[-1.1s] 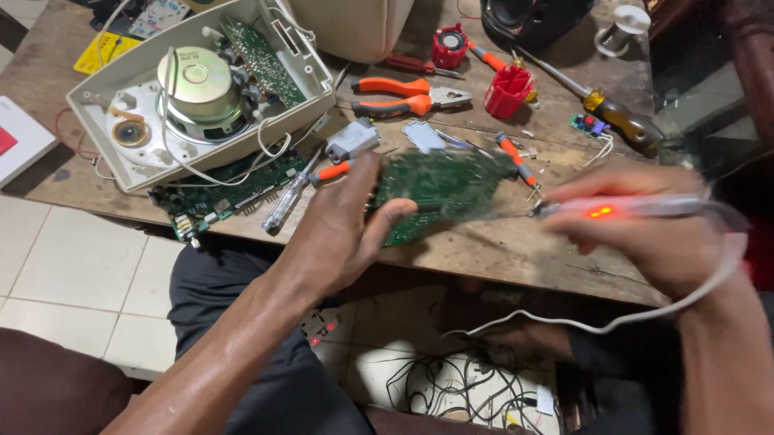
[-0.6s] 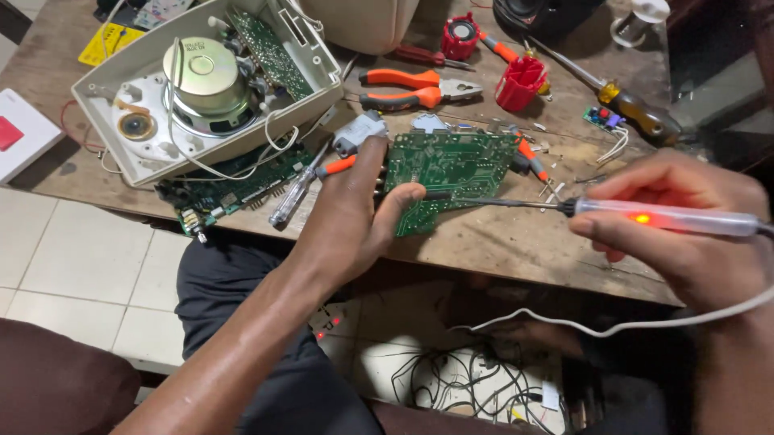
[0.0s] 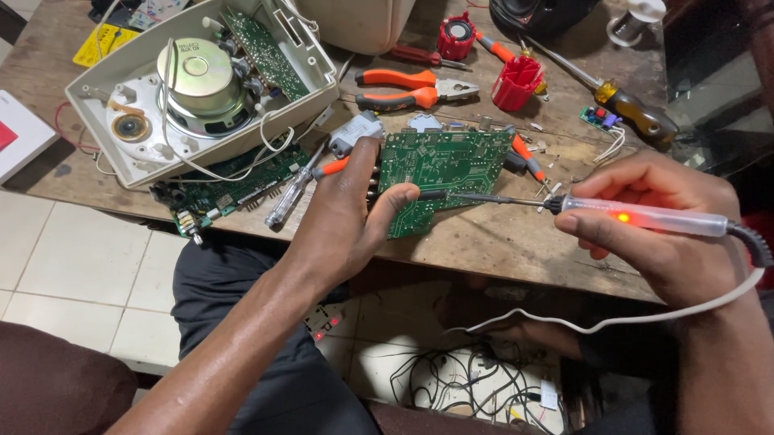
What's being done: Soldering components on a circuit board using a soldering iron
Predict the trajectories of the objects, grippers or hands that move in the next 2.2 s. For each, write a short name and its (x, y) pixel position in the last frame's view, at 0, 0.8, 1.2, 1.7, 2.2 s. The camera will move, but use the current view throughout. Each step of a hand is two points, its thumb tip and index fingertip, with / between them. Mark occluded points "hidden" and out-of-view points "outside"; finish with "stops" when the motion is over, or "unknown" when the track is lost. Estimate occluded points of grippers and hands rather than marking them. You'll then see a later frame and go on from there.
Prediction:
soldering iron with clear handle and red light: (587, 209) (586, 210) (596, 188) (597, 176) (575, 161)
right hand: (567, 227)/(584, 198) (557, 230)/(578, 201) (567, 221)/(572, 177) (569, 208)/(575, 172) (533, 188)/(543, 165)

